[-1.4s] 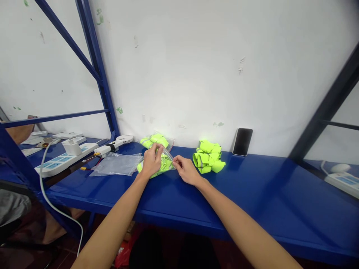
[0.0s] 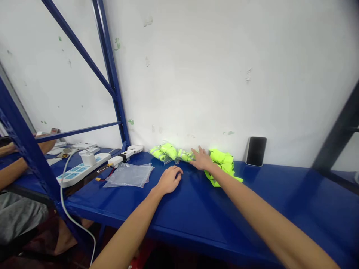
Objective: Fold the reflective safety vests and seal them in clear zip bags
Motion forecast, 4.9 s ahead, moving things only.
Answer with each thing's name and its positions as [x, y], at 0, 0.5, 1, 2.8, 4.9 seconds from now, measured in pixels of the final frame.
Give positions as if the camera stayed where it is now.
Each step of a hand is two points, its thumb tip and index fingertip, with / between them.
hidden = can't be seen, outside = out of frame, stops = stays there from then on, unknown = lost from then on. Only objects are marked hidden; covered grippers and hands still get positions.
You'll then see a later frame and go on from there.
clear zip bag with neon vest inside: [186, 156] [193, 157] stops
neon yellow reflective strap vest: [222, 173] [209, 179] [192, 195] [183, 201] [192, 210]
left hand: [178, 174]/[182, 175] [184, 173]/[187, 170] [182, 181]/[188, 169] [173, 158]/[175, 159] [188, 175]/[191, 164]
right hand: [189, 163]/[191, 150] [204, 162]/[201, 161] [200, 180]/[193, 160] [200, 159]/[190, 163] [203, 160]/[200, 158]

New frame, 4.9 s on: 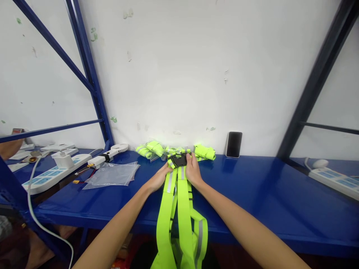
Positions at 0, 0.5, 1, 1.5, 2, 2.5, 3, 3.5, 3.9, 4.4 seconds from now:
neon yellow reflective strap vest: [178, 202] [175, 202] [174, 201] [173, 200] [172, 203] [173, 203] [171, 200] [171, 198] [168, 200] [170, 194]
left hand: [174, 169]/[177, 159] [171, 167]/[175, 162] [170, 167]/[171, 156] [170, 166]/[171, 164] [170, 167]/[172, 163] [165, 158]/[177, 161] [169, 167]/[169, 157] [166, 158]/[172, 157] [166, 159]/[172, 158] [170, 167]/[168, 156]
right hand: [188, 155]/[185, 153] [178, 166]/[178, 155] [177, 164]/[177, 159] [176, 162]/[175, 162] [176, 166]/[172, 159] [177, 164]/[175, 156] [176, 162]/[175, 157] [175, 165]/[175, 154] [177, 160]/[178, 161] unknown

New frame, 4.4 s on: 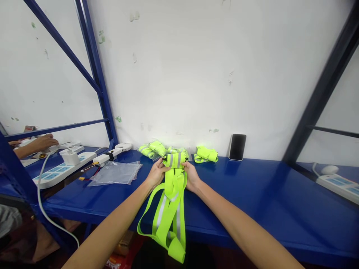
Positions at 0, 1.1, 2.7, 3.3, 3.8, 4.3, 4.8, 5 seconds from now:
neon yellow reflective strap vest: [171, 194] [173, 186] [176, 174] [175, 175] [174, 176] [172, 180] [172, 177] [172, 176]
left hand: [172, 168]/[170, 157] [176, 165]/[177, 159] [172, 166]/[172, 163] [172, 167]/[175, 163] [174, 166]/[175, 167] [172, 167]/[173, 165] [164, 161]/[171, 159] [169, 163]/[169, 157]

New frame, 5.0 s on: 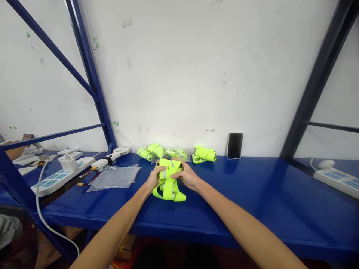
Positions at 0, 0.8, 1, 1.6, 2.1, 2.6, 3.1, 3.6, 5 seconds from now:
neon yellow reflective strap vest: [169, 178] [170, 169] [172, 167] [176, 164] [169, 171] [175, 168] [172, 174] [175, 175] [169, 173]
left hand: [166, 165]/[167, 159] [167, 165]/[165, 156] [165, 164]/[162, 155] [176, 174]/[176, 169] [170, 171]/[173, 166] [175, 173]/[169, 160] [173, 169]/[169, 166] [179, 177]/[177, 166] [139, 171]/[141, 168]
right hand: [172, 176]/[172, 159] [172, 169]/[173, 159] [174, 165]/[176, 158] [180, 159]/[183, 152] [178, 173]/[167, 163] [183, 173]/[174, 161] [173, 166]/[171, 165] unknown

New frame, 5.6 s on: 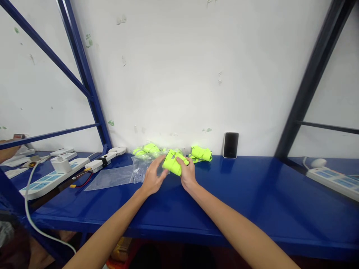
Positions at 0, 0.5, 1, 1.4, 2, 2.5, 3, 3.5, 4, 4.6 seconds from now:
neon yellow reflective strap vest: [175, 163] [172, 170] [172, 171] [169, 175] [167, 173] [141, 185] [148, 192] [149, 193] [149, 194] [153, 192]
clear zip bag: [145, 169] [145, 175] [146, 176] [146, 179] [144, 178] [141, 187] [149, 191] [151, 192] [151, 193] [154, 190]
left hand: [168, 170]/[167, 156] [169, 181]/[164, 157] [172, 185]/[168, 159] [174, 185]/[172, 163] [170, 181]/[171, 163] [177, 192]/[180, 166] [163, 159]/[167, 158] [165, 163]/[164, 172] [162, 164]/[161, 173] [162, 163]/[161, 170]
right hand: [178, 157]/[183, 157] [175, 165]/[177, 162] [174, 163]/[177, 163] [174, 163]/[172, 166] [174, 166]/[171, 165] [167, 173]/[160, 175] [168, 172]/[167, 176] [167, 172]/[164, 176] [168, 178]/[165, 172] [169, 176]/[169, 178]

